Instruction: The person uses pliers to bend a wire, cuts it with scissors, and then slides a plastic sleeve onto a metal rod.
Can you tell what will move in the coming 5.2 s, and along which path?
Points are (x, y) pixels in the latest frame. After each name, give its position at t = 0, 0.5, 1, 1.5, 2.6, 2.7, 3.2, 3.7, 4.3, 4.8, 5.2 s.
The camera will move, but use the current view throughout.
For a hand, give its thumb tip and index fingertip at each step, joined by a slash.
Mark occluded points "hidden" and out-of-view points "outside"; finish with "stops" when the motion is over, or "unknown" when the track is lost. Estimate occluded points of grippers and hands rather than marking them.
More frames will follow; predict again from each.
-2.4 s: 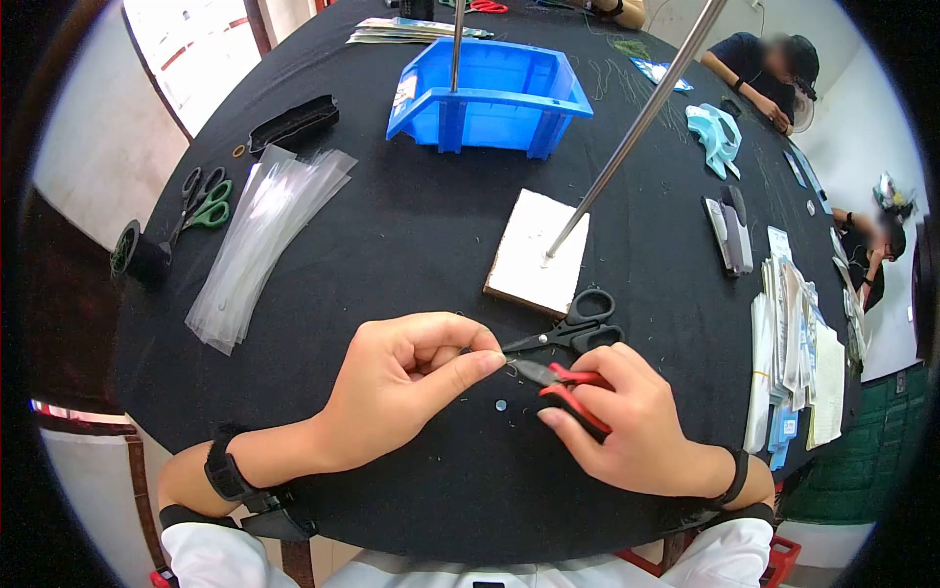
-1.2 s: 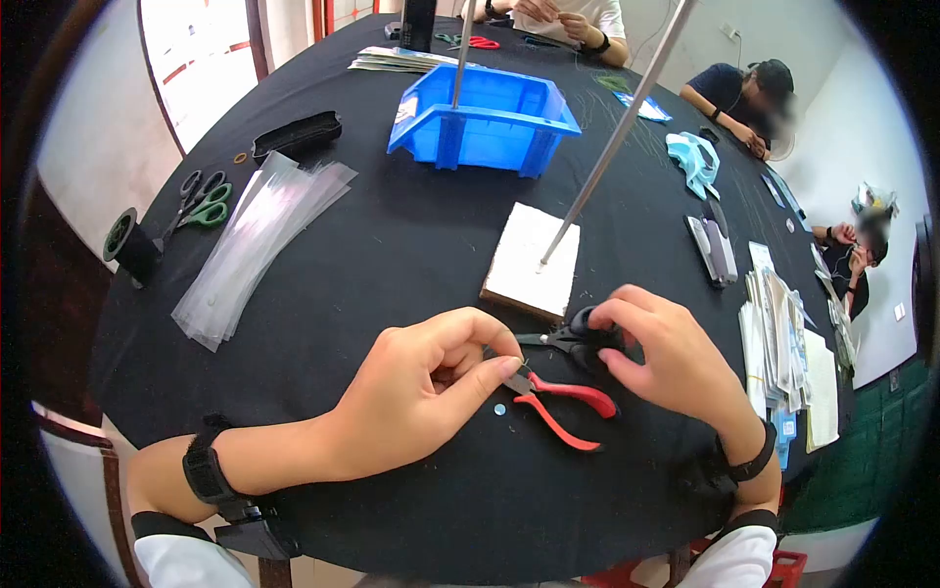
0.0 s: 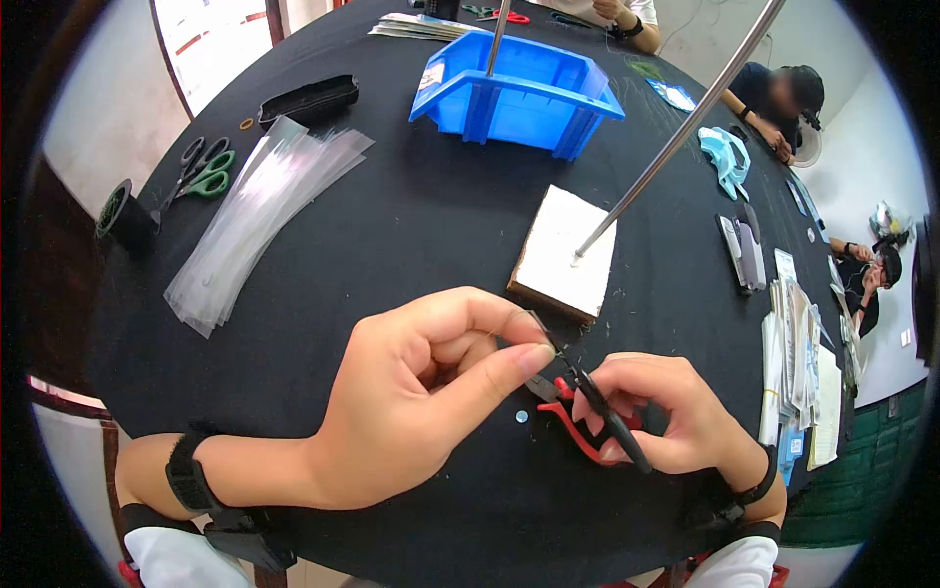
black scissors: (589, 391) (588, 397) (585, 396) (585, 396) (587, 344) (594, 353) stops
thin green line with hooks: (560, 351) (557, 354) (555, 351) (551, 351) (562, 405) (557, 397) (551, 382) (482, 337) (486, 338) stops
left hand: (528, 359)/(527, 339) (528, 358)/(527, 342) (526, 353)/(524, 345) (523, 358)/(521, 349) (545, 420)/(522, 424) (534, 423)/(507, 429) (544, 424)/(497, 420) (470, 323)/(435, 325) (477, 340)/(459, 327) (467, 357)/(455, 344) (471, 354)/(461, 342)
right hand: (594, 456)/(580, 405) (586, 466)/(582, 418) (583, 465)/(579, 417) (585, 459)/(597, 433) (612, 367)/(622, 361) (616, 364)/(623, 362) (570, 376)/(573, 362) (514, 347)/(515, 333) (499, 347)/(501, 333) (518, 333)/(519, 322) (515, 350)/(514, 337)

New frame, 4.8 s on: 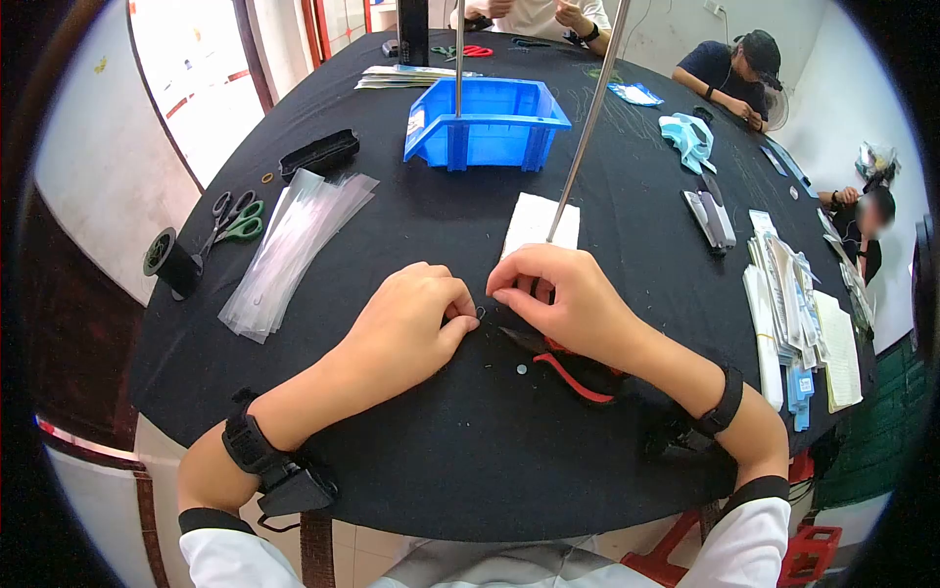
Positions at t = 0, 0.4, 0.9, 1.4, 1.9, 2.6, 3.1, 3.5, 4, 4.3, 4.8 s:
thin green line with hooks: (482, 309) (482, 310) (490, 303) (488, 311) (489, 312) (500, 300) (504, 313) (505, 310) (529, 287) (507, 297) (488, 331)
left hand: (469, 324)/(459, 316) (472, 320)/(463, 313) (482, 309)/(471, 302) (477, 324)/(468, 321) (475, 322)/(470, 312) (495, 309)/(489, 310) (494, 318)/(490, 319) (496, 315)/(494, 320) (511, 311)/(525, 345) (433, 203)/(489, 254) (477, 249)/(515, 290)
right hand: (503, 298)/(502, 290) (503, 311)/(500, 302) (505, 323)/(505, 304) (509, 314)/(509, 306) (511, 315)/(508, 306) (515, 315)/(515, 304) (524, 324)/(519, 308) (518, 316)/(517, 308) (552, 266)/(552, 257) (526, 321)/(526, 311) (526, 378)/(526, 365)

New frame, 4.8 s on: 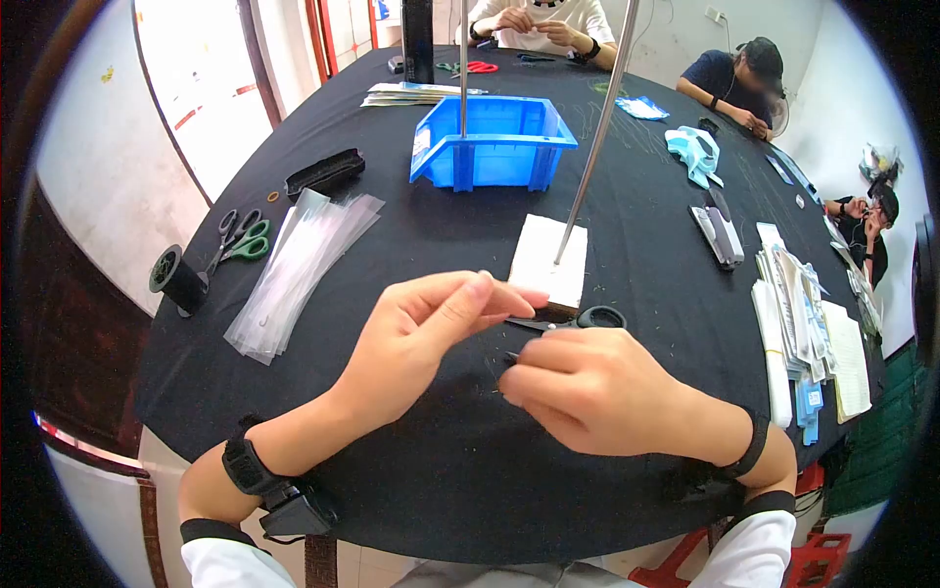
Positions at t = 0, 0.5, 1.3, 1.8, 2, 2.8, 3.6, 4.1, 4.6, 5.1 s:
thin green line with hooks: (495, 360) (480, 362) (505, 365) (512, 391) (534, 366) (529, 354) (508, 295) (481, 278) (493, 304) (526, 355)
left hand: (483, 279)/(521, 318) (453, 254)/(527, 301) (422, 240)/(509, 294) (504, 298)/(537, 338) (521, 328)/(531, 376) (524, 355)/(529, 390) (493, 301)/(509, 345) (474, 277)/(494, 308) (478, 305)/(490, 342) (523, 360)/(521, 394)
right hand: (533, 406)/(532, 393) (508, 405)/(504, 400) (553, 373)/(562, 367) (565, 388)/(561, 379) (573, 386)/(568, 371) (565, 369)/(550, 343) (504, 410)/(460, 351) (496, 425)/(500, 434) (499, 406)/(496, 393) (548, 352)/(533, 332)

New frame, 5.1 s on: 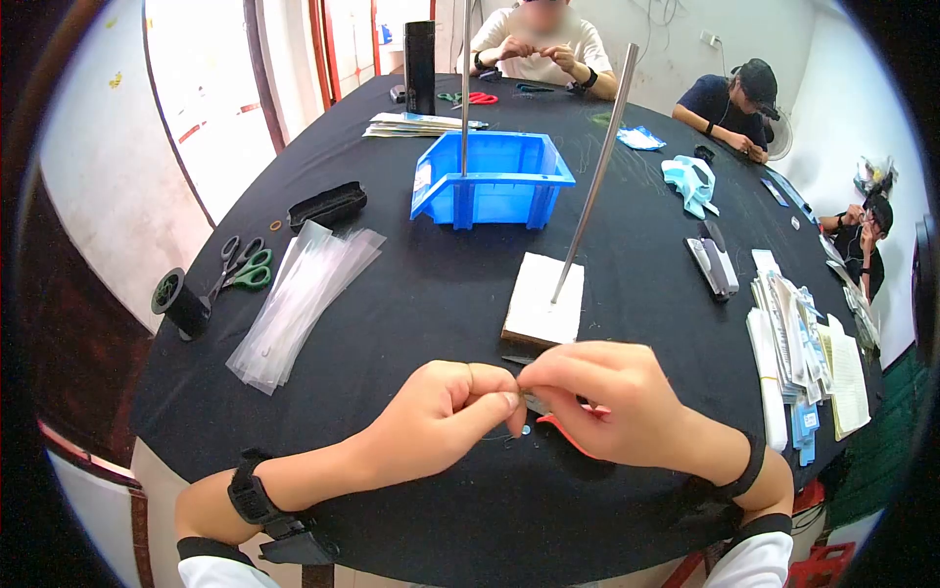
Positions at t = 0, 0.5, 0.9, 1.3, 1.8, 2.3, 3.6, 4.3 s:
red and black pliers: (558, 419) (558, 419) (558, 419) (558, 419) (558, 419) (558, 419) (587, 359) (571, 381)
thin green line with hooks: (521, 395) (546, 498) (537, 423) (507, 363) (510, 365) (531, 402) (494, 350) (502, 364)
left hand: (518, 401)/(517, 432) (532, 504)/(513, 527) (525, 430)/(520, 468) (489, 366)/(492, 408) (491, 371)/(499, 413) (528, 409)/(535, 438) (487, 360)/(501, 387) (494, 374)/(508, 398)
right hand: (543, 393)/(528, 374) (529, 450)/(523, 449) (542, 404)/(537, 401) (486, 473)/(467, 471) (504, 473)/(501, 448) (554, 406)/(547, 391) (577, 391)/(582, 373) (573, 404)/(578, 389)

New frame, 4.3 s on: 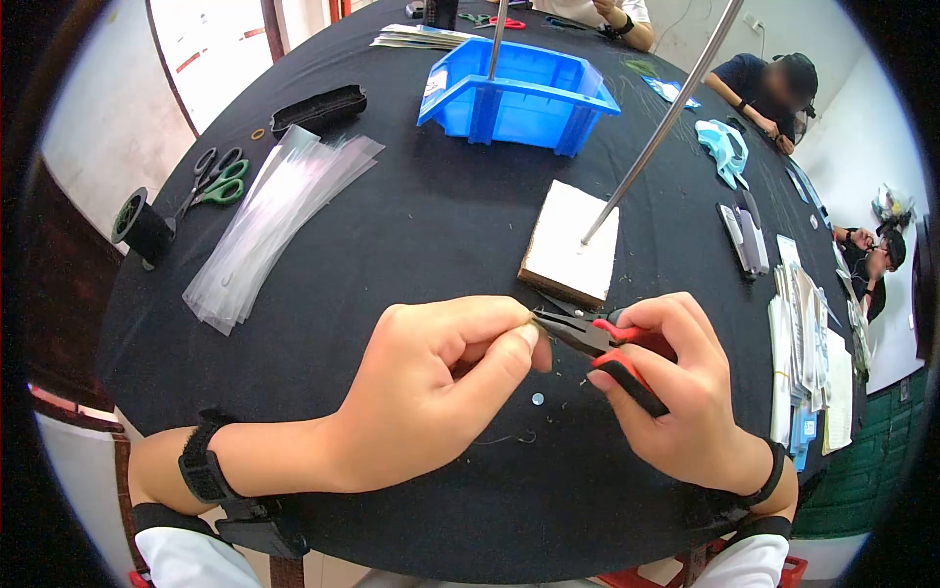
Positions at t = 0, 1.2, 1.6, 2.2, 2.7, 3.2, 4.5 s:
red and black pliers: (608, 348) (610, 351) (606, 351) (602, 351) (605, 365) (593, 383) (602, 394)
thin green line with hooks: (533, 319) (541, 323) (535, 318) (533, 323) (538, 317) (545, 335) (555, 333)
left hand: (523, 333)/(535, 366) (531, 333)/(528, 376) (525, 321)/(524, 337) (526, 327)/(522, 338) (525, 322)/(522, 330) (531, 347)/(527, 350) (555, 337)/(563, 324)
right hand: (605, 377)/(618, 360) (583, 387)/(591, 369) (583, 382)/(613, 374) (593, 378)/(610, 365) (592, 410)/(584, 390) (576, 429)/(577, 417) (611, 421)/(609, 467)

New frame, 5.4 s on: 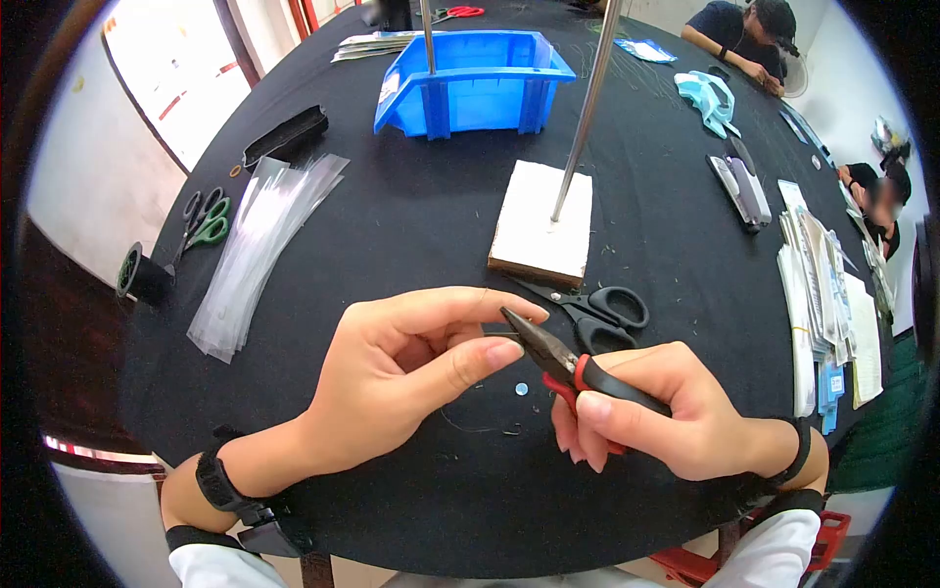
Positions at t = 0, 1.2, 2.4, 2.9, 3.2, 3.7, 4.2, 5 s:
red and black pliers: (576, 375) (578, 374) (582, 390) (594, 370) (593, 374) (589, 370) (587, 363) (576, 366)
thin green line with hooks: (495, 332) (499, 353) (473, 364) (468, 330) (477, 326) (513, 354) (499, 348) (503, 329)
left hand: (511, 348)/(526, 311) (507, 376)/(523, 325) (498, 386)/(514, 350) (498, 369)/(521, 329) (503, 371)/(527, 329) (499, 375)/(512, 324) (493, 363)/(495, 278) (480, 342)/(477, 317)
right hand: (578, 410)/(594, 452) (584, 419)/(584, 411) (590, 435)/(589, 414) (594, 418)/(609, 382) (590, 419)/(616, 393) (605, 413)/(593, 421) (596, 400)/(605, 413) (578, 402)/(585, 418)

